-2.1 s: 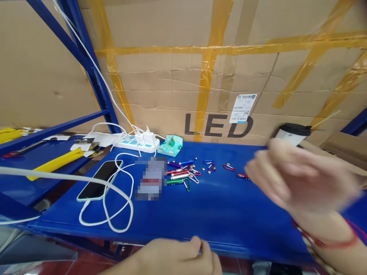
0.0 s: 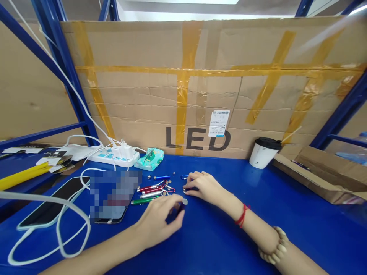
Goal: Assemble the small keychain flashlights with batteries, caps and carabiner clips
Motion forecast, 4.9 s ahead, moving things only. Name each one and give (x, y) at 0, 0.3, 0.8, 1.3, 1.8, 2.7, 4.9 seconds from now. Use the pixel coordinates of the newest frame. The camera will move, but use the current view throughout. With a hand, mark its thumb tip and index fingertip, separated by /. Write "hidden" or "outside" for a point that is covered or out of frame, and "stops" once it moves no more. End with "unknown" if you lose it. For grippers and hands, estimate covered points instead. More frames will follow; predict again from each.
purple flashlight body: (178, 209) (194, 205) (206, 196) (196, 184) (184, 173) (191, 186) (196, 184)
left hand: (180, 210)/(185, 205) (203, 209)/(205, 208) (218, 198)/(216, 196) (206, 189)/(207, 194) (200, 179)/(192, 188) (200, 203)/(192, 209) (199, 203)/(187, 212)
right hand: (186, 193)/(184, 189) (189, 194)/(185, 193) (192, 190)/(191, 191) (200, 187)/(198, 189) (196, 168)/(194, 169) (197, 197)/(196, 198) (179, 181)/(179, 180)

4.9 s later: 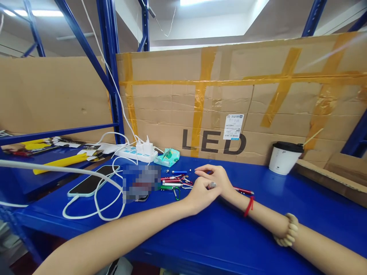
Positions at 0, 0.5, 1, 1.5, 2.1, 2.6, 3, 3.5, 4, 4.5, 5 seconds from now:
purple flashlight body: (211, 186) (210, 188) (209, 184) (206, 178) (207, 179) (208, 180) (212, 186) (211, 185) (217, 192) (223, 203) (221, 204)
left hand: (219, 187)/(207, 193) (219, 189)/(205, 193) (219, 186)/(208, 192) (213, 179)/(205, 185) (216, 182)/(205, 186) (219, 183)/(207, 187) (223, 190)/(211, 193) (220, 191)/(212, 194) (224, 196)/(214, 200) (230, 210)/(214, 208) (229, 211)/(213, 209)
right hand: (198, 171)/(197, 171) (217, 178)/(215, 176) (213, 184)/(211, 185) (227, 176)/(221, 176) (229, 179)/(225, 179) (231, 180)/(227, 182) (218, 175)/(214, 173) (219, 183)/(208, 175) (221, 171)/(215, 167) (188, 173)/(182, 171) (174, 173)/(168, 174)

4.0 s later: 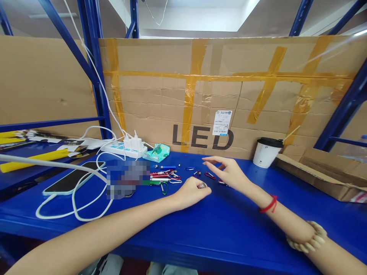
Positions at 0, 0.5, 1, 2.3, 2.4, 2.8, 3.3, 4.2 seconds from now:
purple flashlight body: (202, 186) (206, 195) (205, 197) (197, 181) (197, 182) (198, 183) (197, 183) (203, 176)
left hand: (208, 190)/(199, 194) (213, 202)/(198, 201) (212, 203)/(197, 202) (208, 183)/(196, 188) (208, 185)/(197, 188) (204, 189)/(196, 189) (203, 186)/(199, 191) (207, 178)/(206, 185)
right hand: (207, 165)/(202, 162) (176, 168)/(169, 166) (162, 168)/(156, 170) (202, 177)/(198, 174) (201, 178)/(197, 176) (200, 180)/(199, 181) (197, 182)/(199, 185) (205, 177)/(206, 179)

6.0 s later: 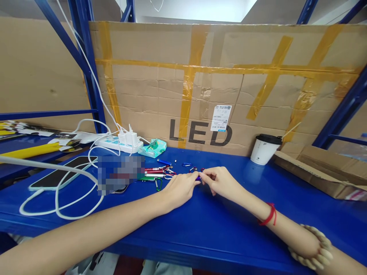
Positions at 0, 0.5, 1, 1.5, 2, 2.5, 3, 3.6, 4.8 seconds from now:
purple flashlight body: (198, 178) (195, 172) (198, 177) (195, 173) (193, 172) (194, 173) (194, 175) (192, 179) (193, 174)
silver button battery: hidden hidden (213, 190) (213, 190) (213, 190) (227, 185) (211, 173) (197, 176) hidden
silver button battery: hidden hidden hidden (245, 205) (245, 205) (245, 205) (245, 205) hidden (231, 194)
left hand: (198, 182)/(199, 181) (200, 175)/(200, 176) (204, 178)/(201, 181) (201, 175)/(197, 179) (199, 173)/(194, 177) (201, 174)/(195, 178) (201, 176)/(195, 181) (202, 180)/(200, 189) (205, 174)/(190, 180)
right hand: (199, 174)/(206, 186) (208, 160)/(211, 169) (205, 170)/(204, 172) (224, 178)/(223, 178) (249, 195)/(247, 186) (228, 189)/(224, 181) (210, 174)/(211, 175) (198, 175)/(198, 173) (232, 201)/(225, 195)

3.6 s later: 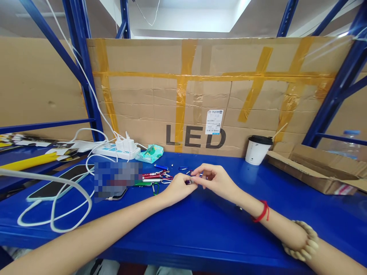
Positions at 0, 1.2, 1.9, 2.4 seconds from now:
silver button battery: hidden (224, 195) (215, 182) hidden
left hand: (198, 183)/(196, 192) (199, 177)/(185, 183) stops
right hand: (193, 177)/(192, 176) (226, 201)/(220, 196) (216, 185)/(213, 182) (229, 212)/(223, 208)

